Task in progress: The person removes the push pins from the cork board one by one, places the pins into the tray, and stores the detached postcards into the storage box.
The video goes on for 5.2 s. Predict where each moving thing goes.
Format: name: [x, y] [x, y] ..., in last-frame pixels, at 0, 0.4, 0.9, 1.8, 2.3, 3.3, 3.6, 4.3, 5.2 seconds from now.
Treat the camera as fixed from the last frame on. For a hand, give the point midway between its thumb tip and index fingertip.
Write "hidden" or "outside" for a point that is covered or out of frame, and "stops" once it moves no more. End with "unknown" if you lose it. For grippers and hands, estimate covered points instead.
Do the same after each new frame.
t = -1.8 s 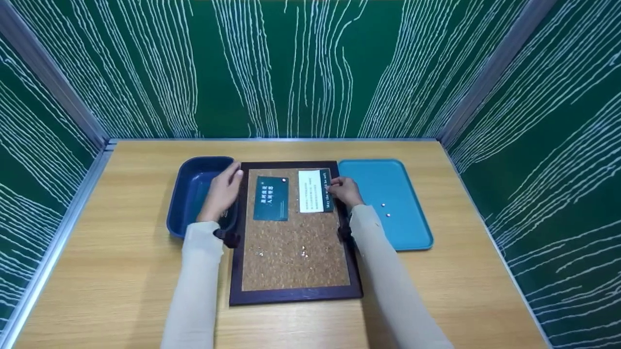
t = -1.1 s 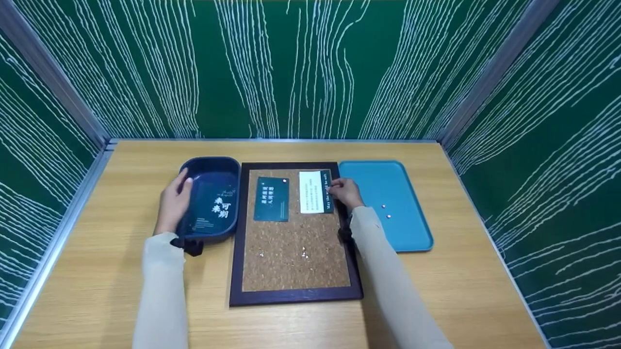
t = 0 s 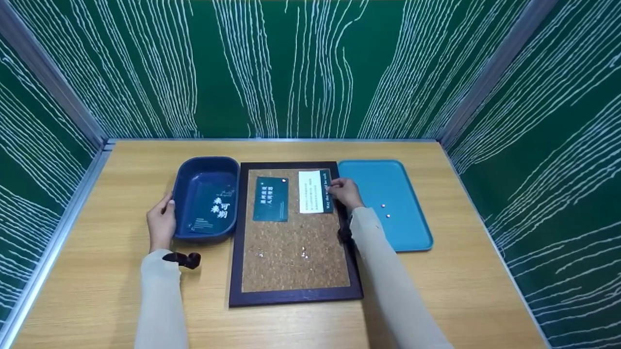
white and green postcard: [315, 192] [316, 192] [315, 192] [316, 189] [311, 186] [282, 181] [270, 180] [242, 183] [218, 187]
right hand: [341, 184] [340, 184] [340, 184] [342, 182] [338, 180] [311, 173] [299, 172] [273, 175] [249, 179]

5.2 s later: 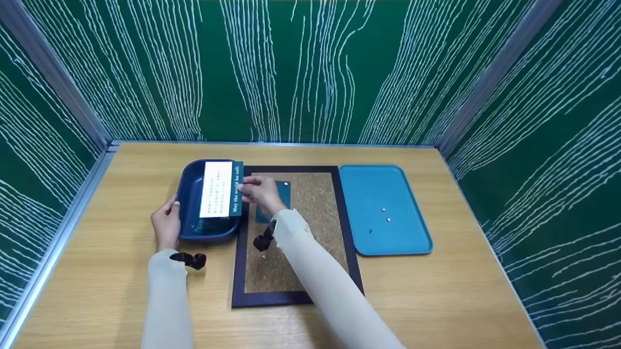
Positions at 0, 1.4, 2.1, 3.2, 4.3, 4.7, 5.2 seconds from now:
white and green postcard: [222, 189] [210, 198] [213, 201] [217, 211] stops
left hand: [189, 195] [189, 196] [188, 196] [189, 196] [186, 184] [219, 171] [265, 172]
right hand: [253, 181] [238, 189] [238, 191] [243, 192] [268, 183] [285, 180] [303, 178]

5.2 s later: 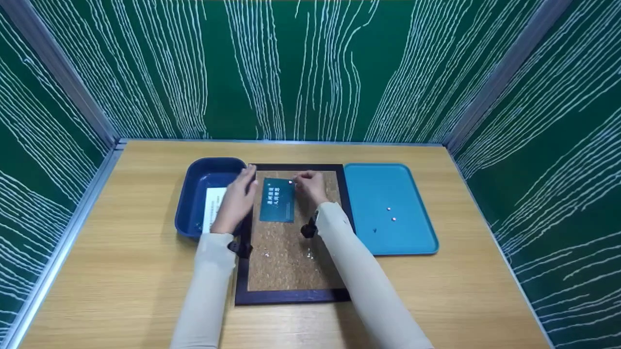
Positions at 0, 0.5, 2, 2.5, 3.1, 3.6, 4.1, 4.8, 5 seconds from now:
left hand: [269, 170] [294, 186] [296, 202] stops

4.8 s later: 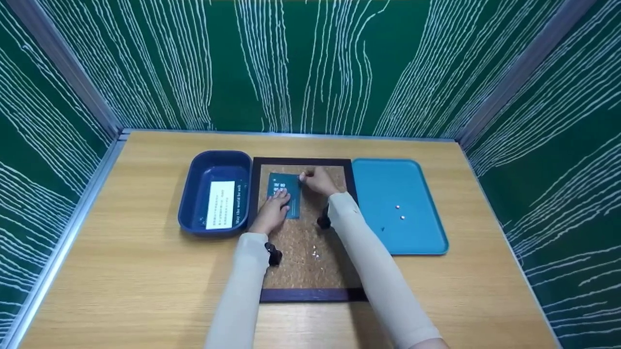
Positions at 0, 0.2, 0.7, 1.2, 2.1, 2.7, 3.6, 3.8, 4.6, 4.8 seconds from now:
silver push pin: [300, 176] [302, 175] [309, 175] [320, 173] [344, 170] [356, 173] [381, 178] [384, 179] [388, 182] [389, 182]
right hand: [314, 174] [316, 177] [324, 174] [335, 172] [359, 168] [370, 169] [395, 176] [398, 177] [403, 181] [405, 181]

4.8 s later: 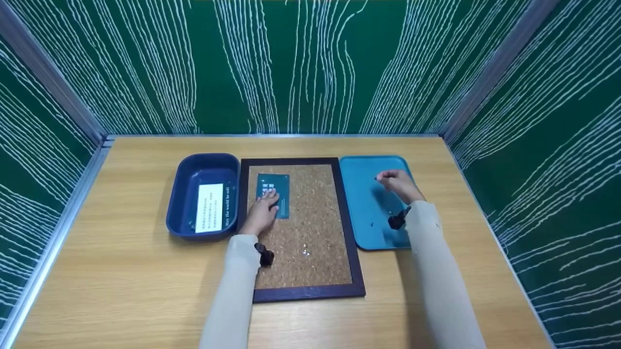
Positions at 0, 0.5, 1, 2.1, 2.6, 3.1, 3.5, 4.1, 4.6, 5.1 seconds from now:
silver push pin: [376, 178] [377, 179] [375, 195] stops
right hand: [391, 177] [391, 177] [392, 177] [393, 174] [388, 170] [377, 167] [364, 166] [345, 169] [330, 174] [319, 176]

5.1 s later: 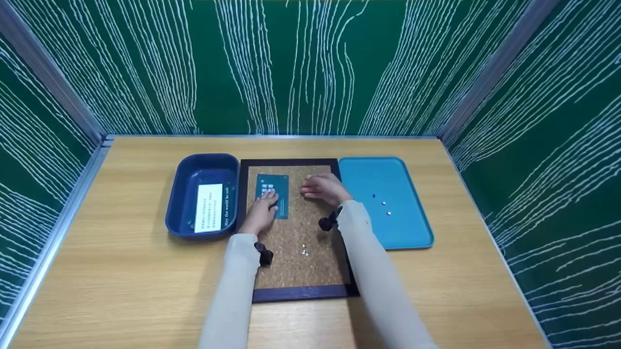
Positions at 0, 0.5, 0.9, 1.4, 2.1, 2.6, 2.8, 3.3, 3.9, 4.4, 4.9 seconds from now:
right hand: [318, 176] [310, 181] [307, 182] [305, 183] [306, 183] [306, 183] [305, 184] [304, 184] [301, 184] stops

